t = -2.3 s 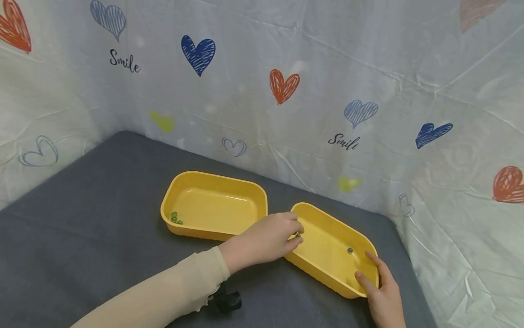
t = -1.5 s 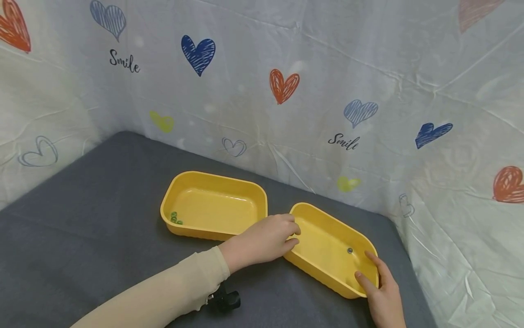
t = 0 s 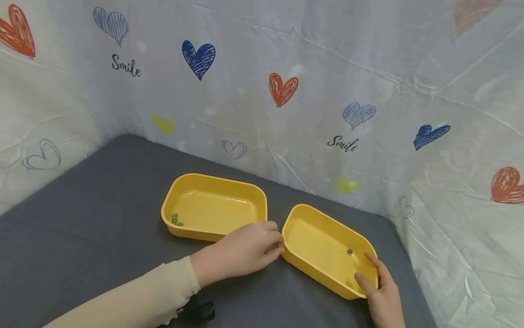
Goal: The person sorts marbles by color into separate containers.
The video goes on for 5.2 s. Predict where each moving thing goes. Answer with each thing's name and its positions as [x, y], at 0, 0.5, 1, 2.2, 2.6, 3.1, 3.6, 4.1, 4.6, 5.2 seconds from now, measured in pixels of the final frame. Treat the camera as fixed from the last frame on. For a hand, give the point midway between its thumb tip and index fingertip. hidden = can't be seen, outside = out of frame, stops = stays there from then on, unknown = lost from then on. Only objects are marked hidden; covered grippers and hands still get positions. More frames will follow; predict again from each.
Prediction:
blue glass marble: hidden hidden hidden hidden hidden [269, 258] [291, 247] [309, 227] [303, 232] [299, 238]
left hand: [281, 250] [258, 264] [246, 268] [244, 268] [252, 269] [270, 264] [292, 251] [310, 233] [305, 236] [302, 240]

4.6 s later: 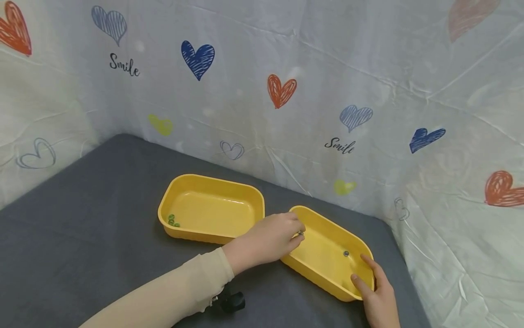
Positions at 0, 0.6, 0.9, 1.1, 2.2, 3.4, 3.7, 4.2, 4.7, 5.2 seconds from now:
left hand: [302, 237] [299, 241] [299, 241] [299, 240] [283, 247] [255, 265] stops

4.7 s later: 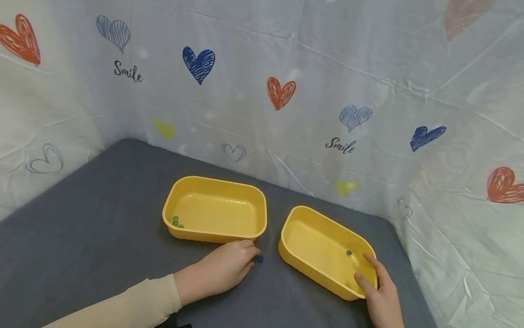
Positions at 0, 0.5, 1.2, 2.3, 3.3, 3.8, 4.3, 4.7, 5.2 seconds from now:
blue glass marble: hidden hidden hidden [286, 257] [310, 241] [311, 242] hidden hidden hidden
left hand: [256, 261] [256, 263] [257, 264] [287, 261] [311, 246] [313, 247] [312, 247] [312, 247] [308, 245]

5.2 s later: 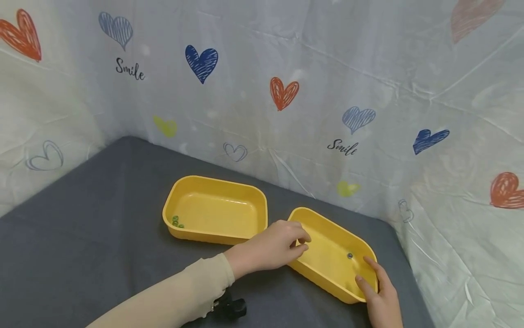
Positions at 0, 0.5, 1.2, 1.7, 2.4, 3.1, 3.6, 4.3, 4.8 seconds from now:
dark blue glass marble: hidden hidden hidden hidden hidden [261, 263] [263, 265] [273, 264] [292, 257]
left hand: [309, 247] [295, 250] [271, 263] [262, 266] [261, 268] [260, 270] [261, 271] [272, 270] [292, 262]

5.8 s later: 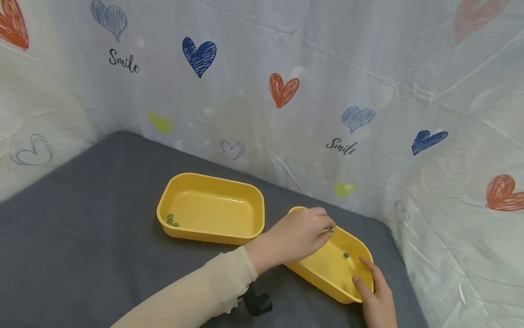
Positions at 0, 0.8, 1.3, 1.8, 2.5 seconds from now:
dark blue glass marble: [331, 230] [316, 237] [312, 240] hidden hidden
left hand: [332, 233] [318, 240] [313, 244] [312, 244] [310, 226]

